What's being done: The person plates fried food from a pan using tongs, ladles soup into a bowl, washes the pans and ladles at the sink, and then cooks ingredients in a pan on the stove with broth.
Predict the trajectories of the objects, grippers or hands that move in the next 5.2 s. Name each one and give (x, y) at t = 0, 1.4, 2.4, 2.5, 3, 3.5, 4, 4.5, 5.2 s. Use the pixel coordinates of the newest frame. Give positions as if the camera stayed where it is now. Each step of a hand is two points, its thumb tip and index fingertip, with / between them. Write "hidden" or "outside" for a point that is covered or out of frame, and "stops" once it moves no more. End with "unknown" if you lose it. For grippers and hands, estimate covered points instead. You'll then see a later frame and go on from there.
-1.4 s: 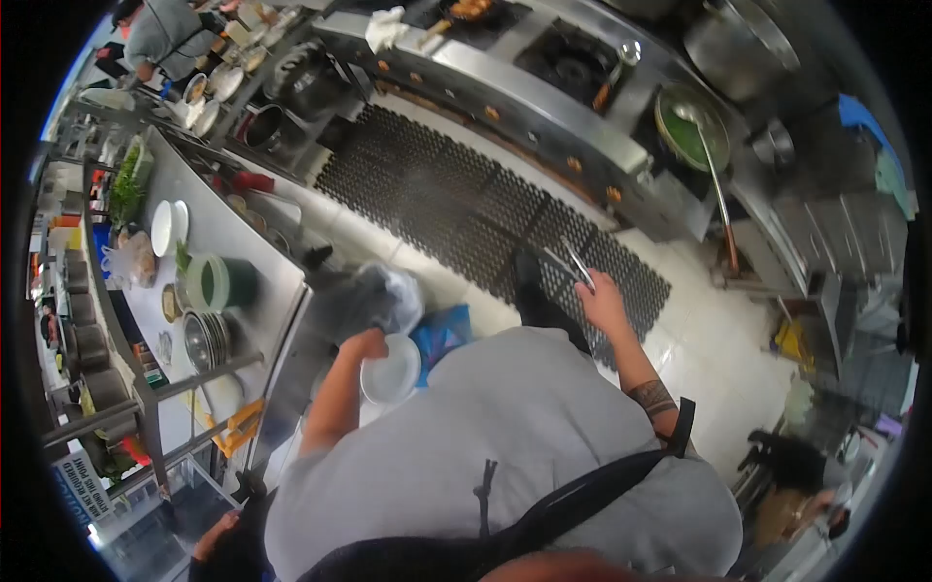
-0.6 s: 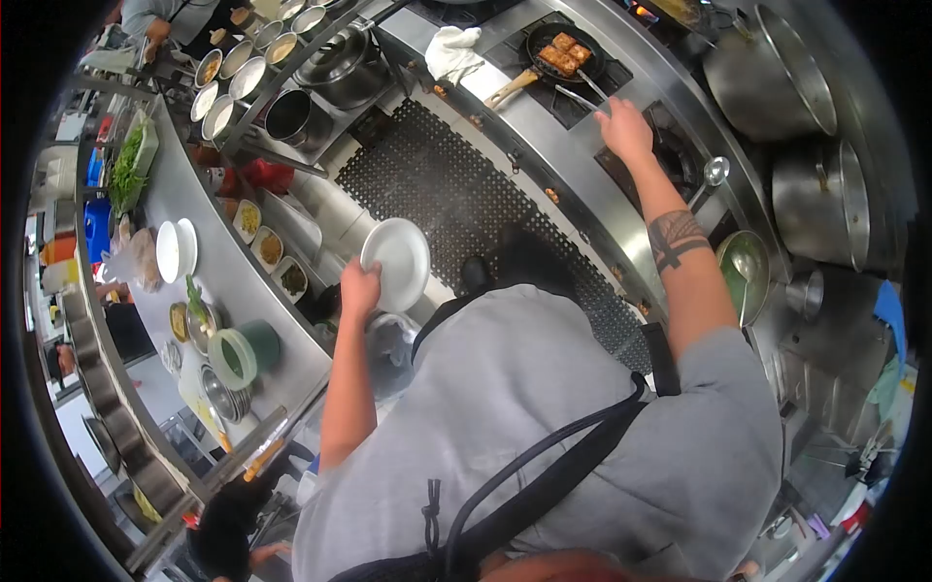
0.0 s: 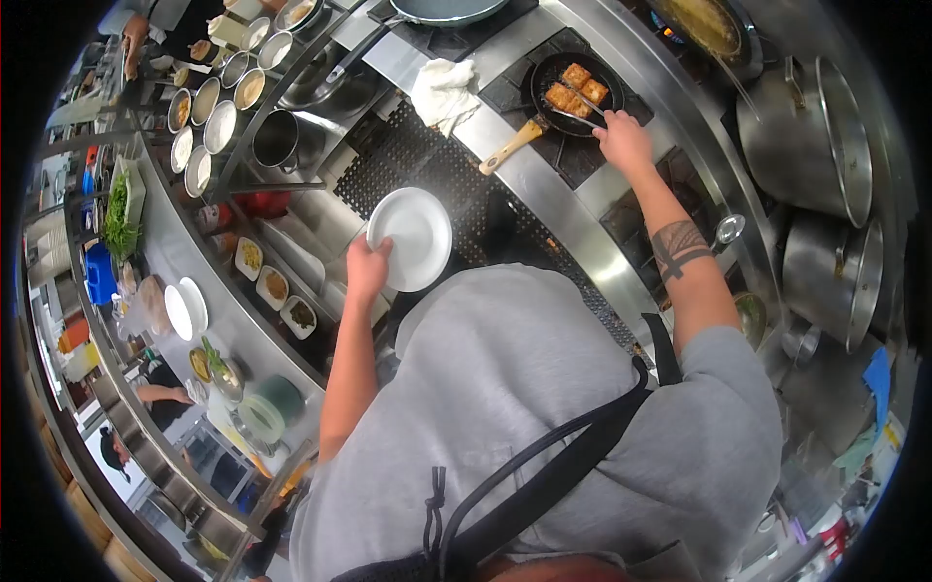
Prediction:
white plate: (409, 239) (403, 148) (388, 160) (388, 162) (386, 161) (410, 101) (487, 81) (517, 73) (511, 76)
metal tongs: (582, 111) (618, 101) (607, 97) (604, 96) (603, 94) (616, 93) (641, 91) (557, 73) (564, 71)
browned fried food piece: (566, 100) (590, 80) (591, 86) (590, 85) (586, 85) (597, 75) (609, 58) (537, 56) (542, 65)
left hand: (387, 238)/(384, 234) (381, 152)/(382, 150) (371, 166)/(372, 162) (370, 168)/(371, 165) (367, 166)/(367, 163) (385, 107)/(392, 109) (444, 70)/(463, 75) (450, 65)/(489, 64) (445, 65)/(485, 69)
right hand: (600, 130)/(610, 120) (633, 119)/(642, 104) (632, 106)/(642, 101) (631, 104)/(641, 101) (629, 103)/(638, 99) (640, 109)/(652, 104) (658, 103)/(646, 109) (584, 103)/(598, 78) (585, 98)/(606, 87)

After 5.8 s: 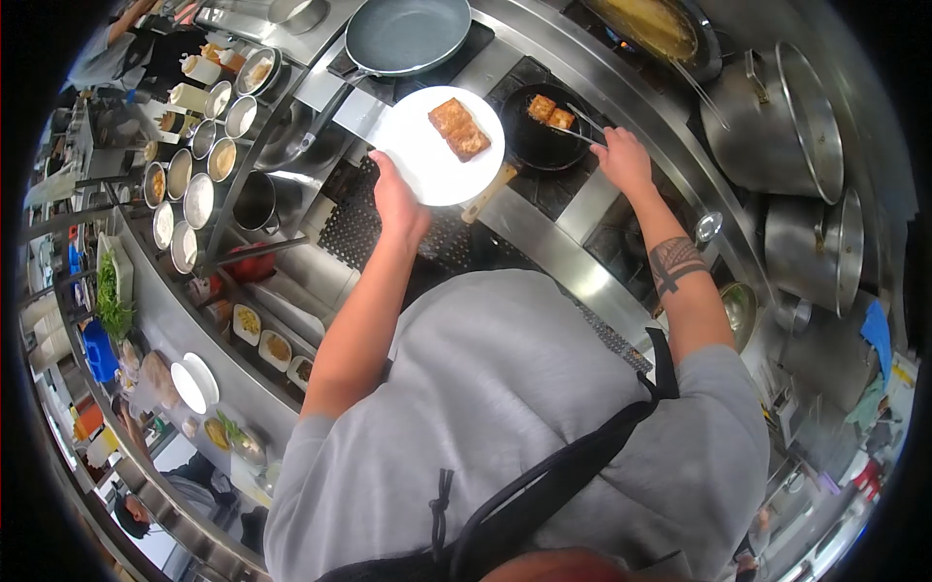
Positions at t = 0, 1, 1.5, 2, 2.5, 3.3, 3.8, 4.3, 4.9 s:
white plate: (440, 145) (438, 165) (436, 168) (439, 160) (426, 151) (414, 155) (422, 149) (430, 143) (357, 167)
metal tongs: (581, 127) (569, 121) (571, 119) (576, 123) (578, 151) (573, 146) (576, 143) (556, 113) (363, 186)
browned fried food piece: (459, 129) (457, 150) (456, 152) (459, 146) (448, 139) (440, 145) (445, 135) (451, 125) (364, 142)
browned fried food piece: (550, 113) (551, 113) (551, 111) (575, 113) (565, 135) (546, 132) (552, 128) (528, 103) (340, 183)
left hand: (372, 152)/(405, 142) (373, 172)/(406, 164) (371, 172)/(405, 165) (374, 160)/(403, 151) (356, 146)/(393, 137) (343, 145)/(385, 143) unknown
right hand: (595, 147)/(606, 132) (587, 135)/(593, 121) (587, 134)/(593, 123) (588, 141)/(590, 150) (582, 152)/(579, 165) (572, 153)/(575, 164) (581, 153)/(588, 163) (575, 139)/(580, 139) (396, 203)/(396, 173)

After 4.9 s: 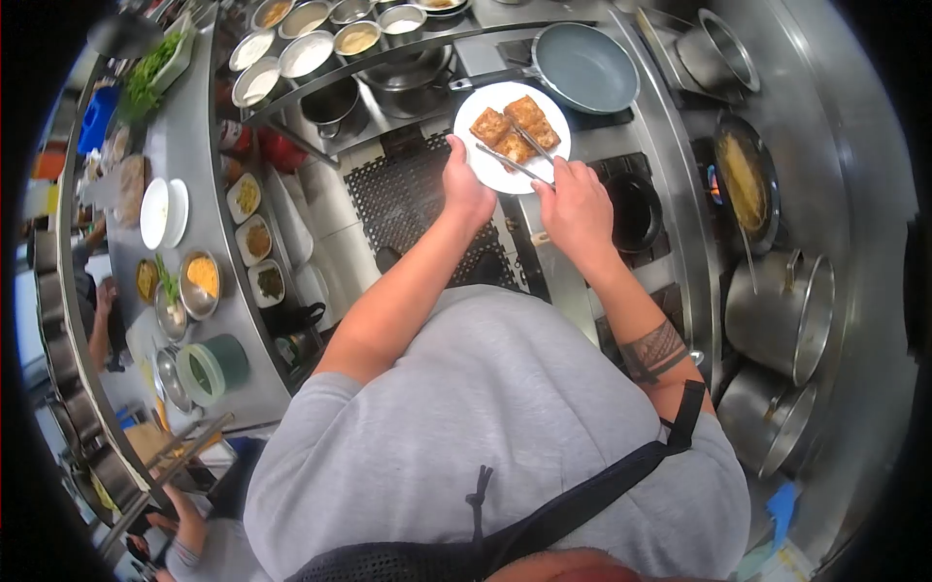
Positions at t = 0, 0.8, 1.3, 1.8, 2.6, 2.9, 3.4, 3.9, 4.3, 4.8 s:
white plate: (511, 137) (219, 181) (122, 241) (124, 256) stops
metal tongs: (524, 154) (290, 101) (236, 87) (213, 66) (217, 92) (221, 193) (222, 438) hidden hidden hidden
browned fried food piece: (532, 124) (221, 161) (116, 230) (119, 250) (119, 254) (119, 254) hidden hidden hidden hidden
browned fried food piece: (502, 137) (216, 190) (129, 251) (130, 267) (125, 255) (125, 255) hidden hidden hidden hidden
left hand: (450, 136)/(483, 122) (186, 224)/(202, 196) (121, 278)/(122, 260) (127, 277)/(125, 277) (133, 161)/(131, 159) (252, 212)/(247, 169) (218, 419)/(211, 429) (188, 483)/(178, 496) (157, 426)/(144, 435) (288, 438)/(285, 437)
right hand: (541, 187)/(556, 166) (300, 118)/(311, 103) (243, 90)/(251, 80) (218, 64)/(222, 58) (224, 101)/(229, 110) (248, 209)/(253, 222) (332, 336)/(335, 329) (454, 417)/(458, 416) (512, 480)/(516, 469) (613, 506)/(631, 503)

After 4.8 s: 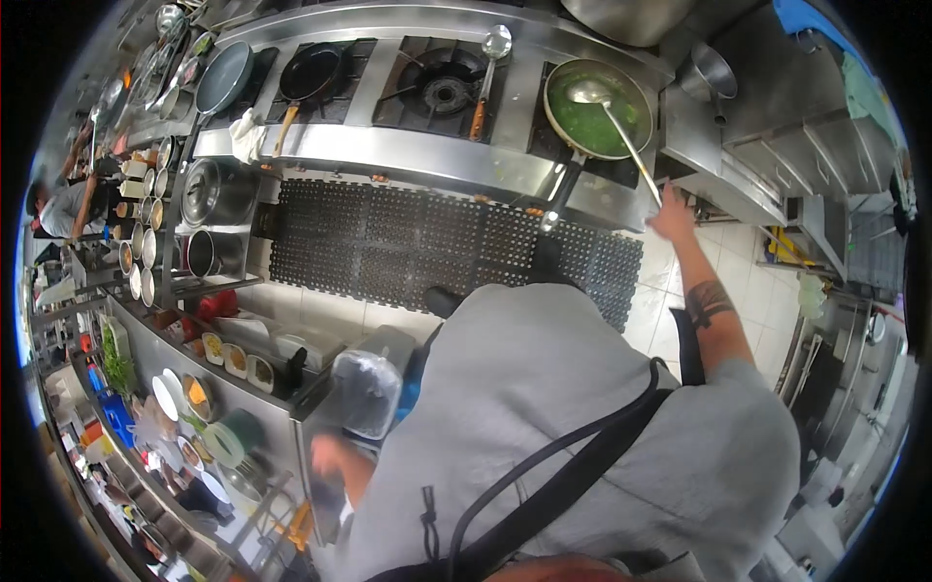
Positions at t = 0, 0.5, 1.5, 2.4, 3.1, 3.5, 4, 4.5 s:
metal soup pan with black handle: (597, 109) (603, 108) (372, 172) (183, 327) (148, 351) (137, 389) (147, 431) (153, 437)
long metal ladle with wooden grip: (631, 148) (663, 136) (423, 165) (134, 334) (115, 344) (101, 363) (107, 384) (111, 391)
left hand: (316, 447)/(318, 450) (593, 181)/(581, 188) (417, 282)/(414, 286) (244, 360)/(253, 362) (180, 347)/(185, 353) (164, 380)/(166, 387) (166, 406)/(173, 411) (165, 406)/(172, 412)
right hand: (653, 213)/(667, 189) (680, 206)/(680, 177) (549, 178)/(518, 146) (200, 262)/(195, 255) (133, 284)/(148, 292) (114, 307)/(117, 310) (118, 348)/(121, 356) (118, 355)/(123, 364)

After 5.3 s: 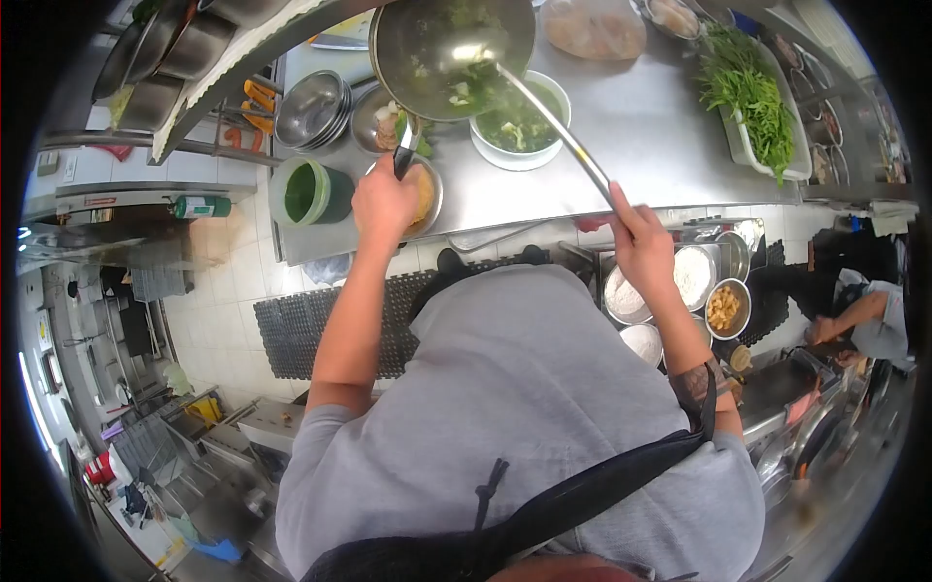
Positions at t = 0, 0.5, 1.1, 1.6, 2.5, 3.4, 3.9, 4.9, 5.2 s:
metal soup pan with black handle: (451, 51) (464, 52) (483, 51) (484, 51) (432, 58) (317, 230) (299, 429) (177, 420) (162, 426)
long metal ladle with wooden grip: (559, 131) (571, 153) (574, 157) (605, 184) (513, 171) (279, 367) (246, 479) (157, 395) (147, 401)
left hand: (416, 171)/(399, 170) (428, 174)/(412, 175) (436, 174)/(419, 175) (431, 170)/(414, 172) (430, 187)/(420, 191) (272, 327)/(270, 320) (234, 395)/(232, 389) (176, 404)/(178, 405) (163, 412)/(164, 414)
right hand: (616, 223)/(612, 184) (617, 253)/(618, 215) (612, 269)/(618, 227) (660, 271)/(654, 236) (535, 253)/(539, 212) (286, 425)/(299, 397) (235, 488)/(250, 482) (149, 375)/(152, 382) (145, 387)/(145, 391)

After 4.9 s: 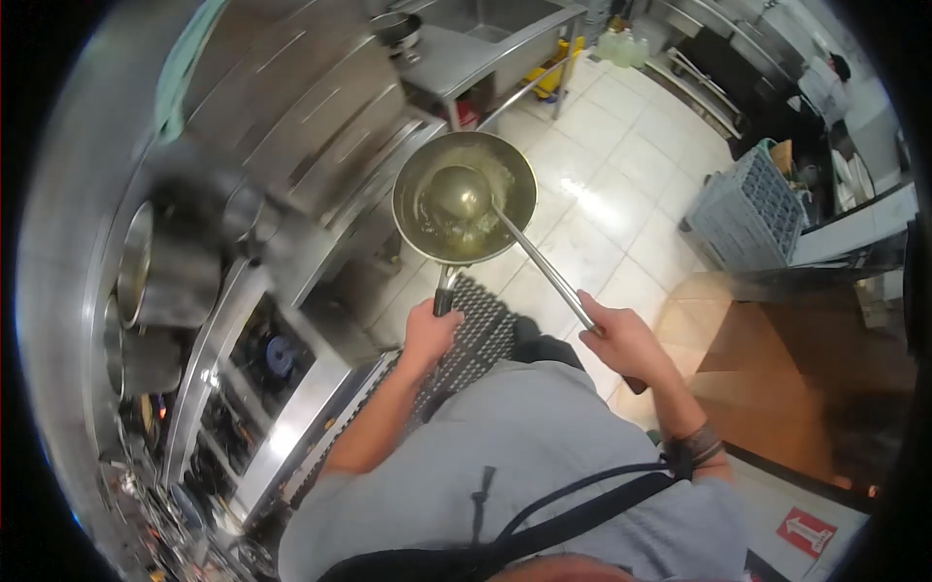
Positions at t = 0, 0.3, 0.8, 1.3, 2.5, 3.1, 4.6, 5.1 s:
metal soup pan with black handle: (465, 198) (524, 74) (491, 5) (482, 32) stops
long metal ladle with wooden grip: (545, 268) (602, 122) outside outside outside (514, 2) outside outside
left hand: (460, 317)/(453, 322) (527, 153)/(519, 157) (498, 26)/(494, 27) (492, 34)/(477, 36) (522, 17)/(507, 13) (560, 64)/(546, 63) (541, 57)/(530, 60) (541, 60)/(530, 63)
right hand: (588, 344)/(580, 301) (628, 183)/(627, 151) (579, 8)/(576, 7) outside outside (529, 3)/(525, 6) outside outside

